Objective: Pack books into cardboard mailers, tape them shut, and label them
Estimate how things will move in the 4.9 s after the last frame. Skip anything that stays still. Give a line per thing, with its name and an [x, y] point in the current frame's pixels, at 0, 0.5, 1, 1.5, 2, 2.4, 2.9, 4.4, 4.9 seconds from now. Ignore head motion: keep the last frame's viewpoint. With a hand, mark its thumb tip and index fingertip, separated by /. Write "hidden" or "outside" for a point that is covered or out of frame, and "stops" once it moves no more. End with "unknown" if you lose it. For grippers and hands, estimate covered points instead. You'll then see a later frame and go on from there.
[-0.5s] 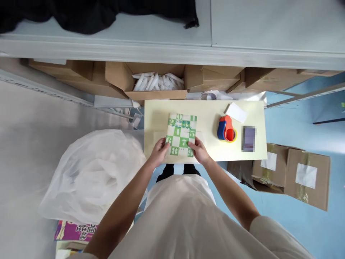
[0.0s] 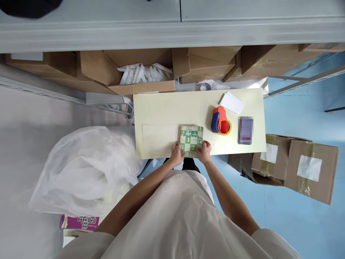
white foam wrapping sheet: [164, 140] [164, 141] [170, 138] [173, 136] [177, 136] [178, 139] [183, 140] [166, 141] [157, 123]
green checkered book: [191, 140] [188, 141] [194, 142] [187, 138] [181, 138] [181, 140] [184, 140] [165, 141] [155, 123]
left hand: [185, 154]/[181, 142] [185, 154]/[178, 139] [191, 153]/[185, 139] [188, 143]/[188, 140] [175, 147]/[172, 137] [177, 152]/[177, 141] [182, 153]/[181, 141] [165, 157]/[164, 156] unknown
right hand: [197, 149]/[199, 144] [193, 146]/[196, 139] [199, 147]/[200, 144] [187, 149]/[189, 144] [179, 147]/[177, 141] [190, 148]/[191, 140] [192, 145]/[195, 142] [178, 155]/[180, 148] [167, 140]/[169, 132]

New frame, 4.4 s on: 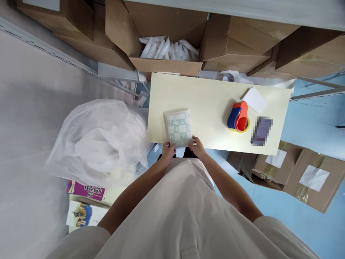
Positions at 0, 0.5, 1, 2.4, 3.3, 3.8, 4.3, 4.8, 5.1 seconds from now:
white foam wrapping sheet: [178, 128] [172, 108] [167, 94] stops
green checkered book: [178, 128] [172, 108] [167, 94] stops
right hand: [189, 144]/[190, 137] [179, 127]/[182, 119] [182, 121]/[188, 112] [141, 182]/[141, 170] outside outside outside outside/[97, 241] [125, 248]/[109, 230]

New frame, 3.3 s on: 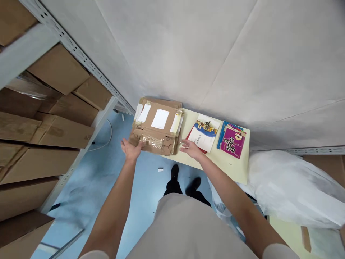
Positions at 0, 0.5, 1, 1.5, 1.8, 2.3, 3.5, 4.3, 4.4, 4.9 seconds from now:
brown cardboard mailer box: [157, 127] [158, 126] [163, 134] [174, 154] [209, 186] outside outside outside outside outside
left hand: [143, 140]/[125, 138] [144, 135]/[136, 131] [144, 142]/[129, 136] [161, 158]/[156, 154] [207, 200]/[197, 182] outside outside outside outside outside
right hand: [178, 148]/[180, 140] [172, 132]/[175, 129] [179, 146]/[183, 143] [205, 172]/[215, 159] [267, 230]/[279, 213] outside outside outside outside outside

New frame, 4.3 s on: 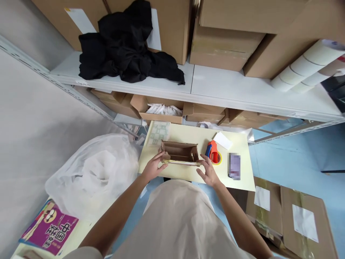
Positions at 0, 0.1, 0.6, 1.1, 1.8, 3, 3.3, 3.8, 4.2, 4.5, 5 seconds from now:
brown cardboard mailer box: [180, 153] [180, 155] [179, 154] [183, 155] [182, 153] [182, 158] [183, 160] [182, 159] stops
orange and blue tape dispenser: [213, 153] [213, 153] [213, 153] [213, 153] [213, 153] [215, 146] [200, 152] [195, 153] [198, 152] [197, 151] [203, 155]
left hand: [167, 164]/[168, 157] [165, 161]/[166, 155] [169, 159]/[158, 144] [171, 159]/[166, 145] [174, 161]/[163, 144] [175, 168]/[180, 154] [177, 169]/[182, 156] [176, 154]/[178, 147] [180, 147]/[182, 152] [182, 150]/[180, 153] [159, 151]/[158, 155]
right hand: [198, 169]/[196, 162] [198, 164]/[197, 157] [193, 160]/[192, 150] [193, 162]/[197, 150] [191, 160]/[199, 146] [220, 151]/[223, 146] [209, 147]/[208, 144] [199, 149]/[198, 147] [201, 147]/[201, 145] [201, 147]/[200, 144] [205, 151]/[205, 152]

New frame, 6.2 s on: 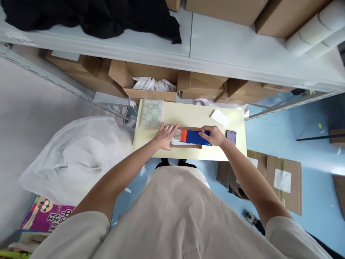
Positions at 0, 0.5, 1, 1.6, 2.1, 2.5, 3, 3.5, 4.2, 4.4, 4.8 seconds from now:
orange and blue tape dispenser: [196, 137] [216, 139] [213, 139] [207, 138] [216, 130] [212, 134] stops
left hand: [172, 148]/[179, 126] [170, 147]/[176, 128] [199, 149]/[200, 128] [197, 148]/[203, 140] [195, 147]/[195, 129] [168, 143]/[155, 130] [173, 139]/[169, 128] unknown
right hand: [200, 134]/[198, 134] [222, 135]/[219, 135] [219, 135]/[213, 136] [207, 136]/[208, 139] [216, 132]/[217, 127] [209, 141]/[213, 133] [199, 138]/[203, 128] [203, 133]/[201, 128] [200, 142]/[206, 129] [200, 140]/[203, 130] [201, 145]/[194, 133]

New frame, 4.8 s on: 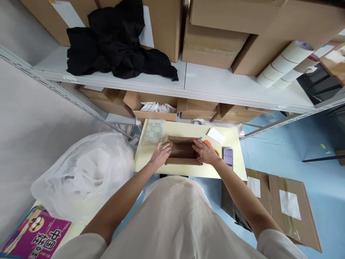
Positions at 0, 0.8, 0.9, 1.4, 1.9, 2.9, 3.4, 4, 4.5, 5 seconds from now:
white foam wrapping sheet: [154, 132] [154, 132] [154, 132] [154, 132] [153, 130] [184, 142] [183, 146] stops
green checkered book: [154, 132] [154, 132] [154, 132] [154, 132] [153, 130] [184, 142] [183, 146] stops
left hand: [167, 153]/[173, 154] [171, 161]/[168, 139] [171, 160]/[167, 139] [152, 138]/[145, 137] [152, 140]/[149, 136] [171, 140]/[176, 135] [171, 147]/[176, 142] [174, 147]/[183, 141] [167, 149]/[160, 137] [172, 170]/[173, 143]
right hand: [197, 159]/[190, 148] [191, 164]/[196, 138] [191, 163]/[196, 138] [191, 162]/[195, 138] [191, 162]/[194, 138] [191, 162]/[200, 135] [190, 161]/[202, 135] [191, 161]/[196, 135] [191, 163]/[189, 145] [193, 156]/[199, 140]

